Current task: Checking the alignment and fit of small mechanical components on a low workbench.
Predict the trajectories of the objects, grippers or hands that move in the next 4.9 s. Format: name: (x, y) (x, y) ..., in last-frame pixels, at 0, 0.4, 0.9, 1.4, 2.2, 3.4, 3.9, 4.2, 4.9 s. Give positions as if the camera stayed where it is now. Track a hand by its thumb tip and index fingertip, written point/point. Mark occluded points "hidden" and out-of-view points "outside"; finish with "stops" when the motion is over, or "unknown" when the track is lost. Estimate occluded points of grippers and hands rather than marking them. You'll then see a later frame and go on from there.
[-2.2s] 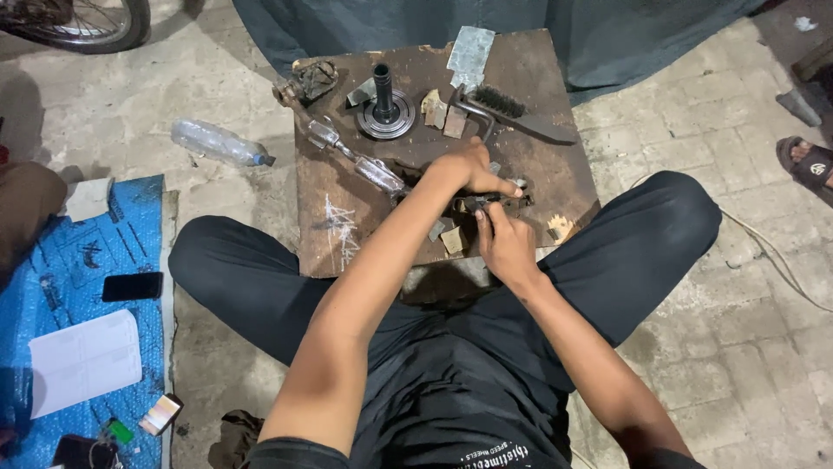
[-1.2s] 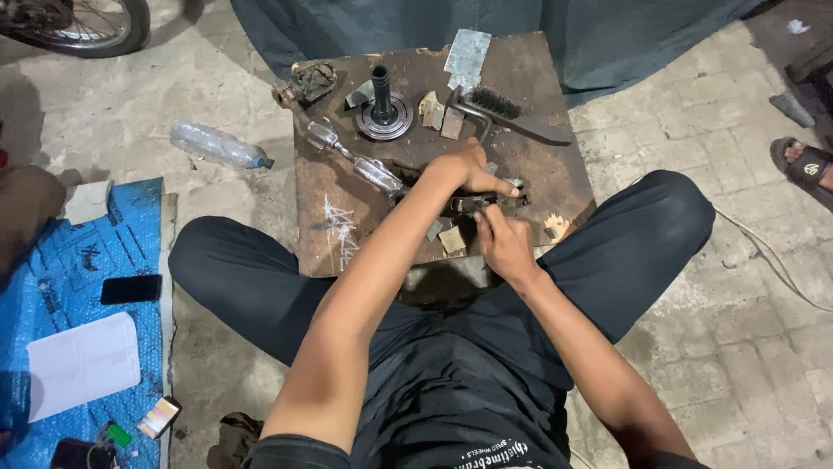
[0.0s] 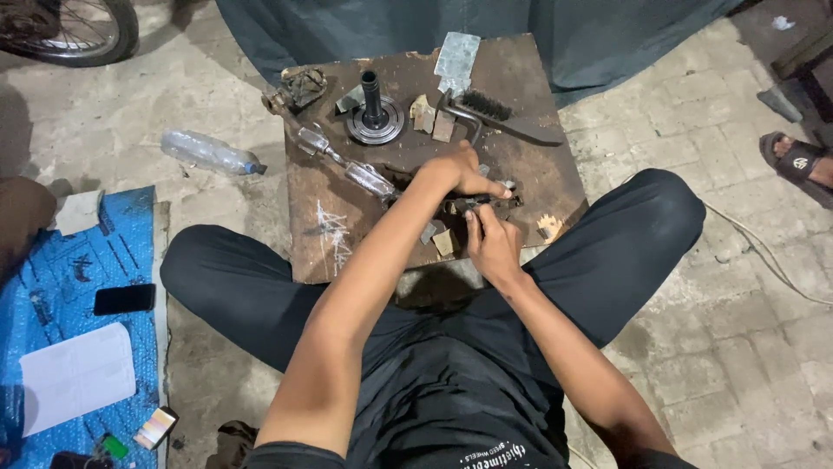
left hand: (511, 196)/(467, 159) (509, 196)/(467, 159) (507, 197)/(465, 162) (507, 192)/(463, 153) (508, 196)/(464, 156) (506, 197)/(464, 159) (508, 196)/(465, 160) (509, 195)/(467, 160) (505, 177)/(466, 154)
right hand: (471, 211)/(472, 220) (473, 210)/(472, 222) (480, 206)/(480, 209) (468, 205)/(471, 207) (469, 204)/(470, 202) (465, 207)/(471, 207) (464, 208)/(469, 210) (463, 213)/(468, 213) (480, 208)/(483, 207)

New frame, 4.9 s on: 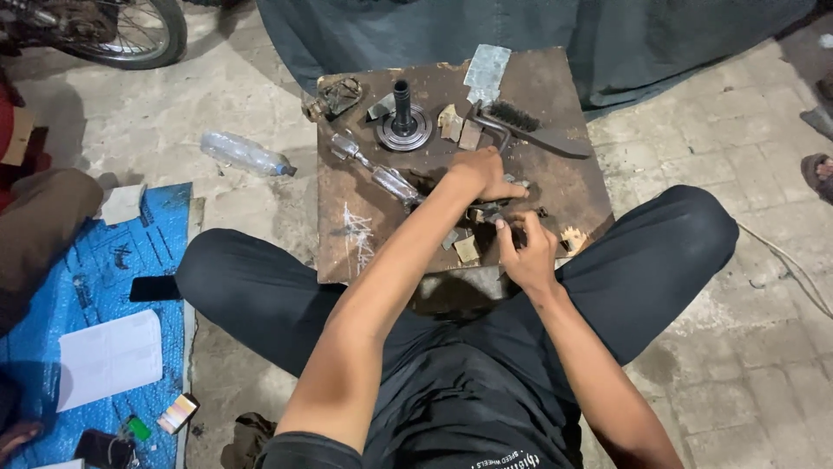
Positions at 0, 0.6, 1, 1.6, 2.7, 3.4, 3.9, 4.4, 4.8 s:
small flat metal blade: (506, 221) (500, 228) (491, 225) (485, 224) (487, 226) (488, 221) (493, 234) (495, 229) (496, 245)
right hand: (503, 218)/(506, 218) (496, 229)/(502, 227) (487, 227)/(494, 227) (491, 230)/(497, 230) (492, 235)/(498, 239) (487, 225)/(500, 230) (487, 231)/(494, 231) (485, 228)/(498, 224) (486, 243)/(487, 239)

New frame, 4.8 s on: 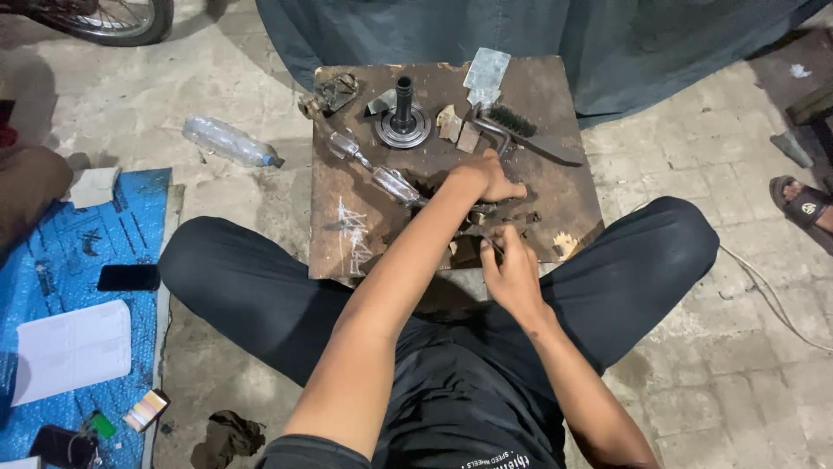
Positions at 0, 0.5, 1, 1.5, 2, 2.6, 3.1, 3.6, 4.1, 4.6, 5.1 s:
small flat metal blade: (496, 244) (487, 234) (484, 208) (484, 209) (478, 229) (473, 228) stops
right hand: (487, 241)/(488, 237) (486, 232)/(488, 228) (485, 229)/(486, 222) (485, 228)/(483, 221) (484, 232)/(482, 239) (479, 231)/(478, 233) (480, 232)/(479, 236) (478, 230)/(476, 232) (477, 231)/(474, 230) stops

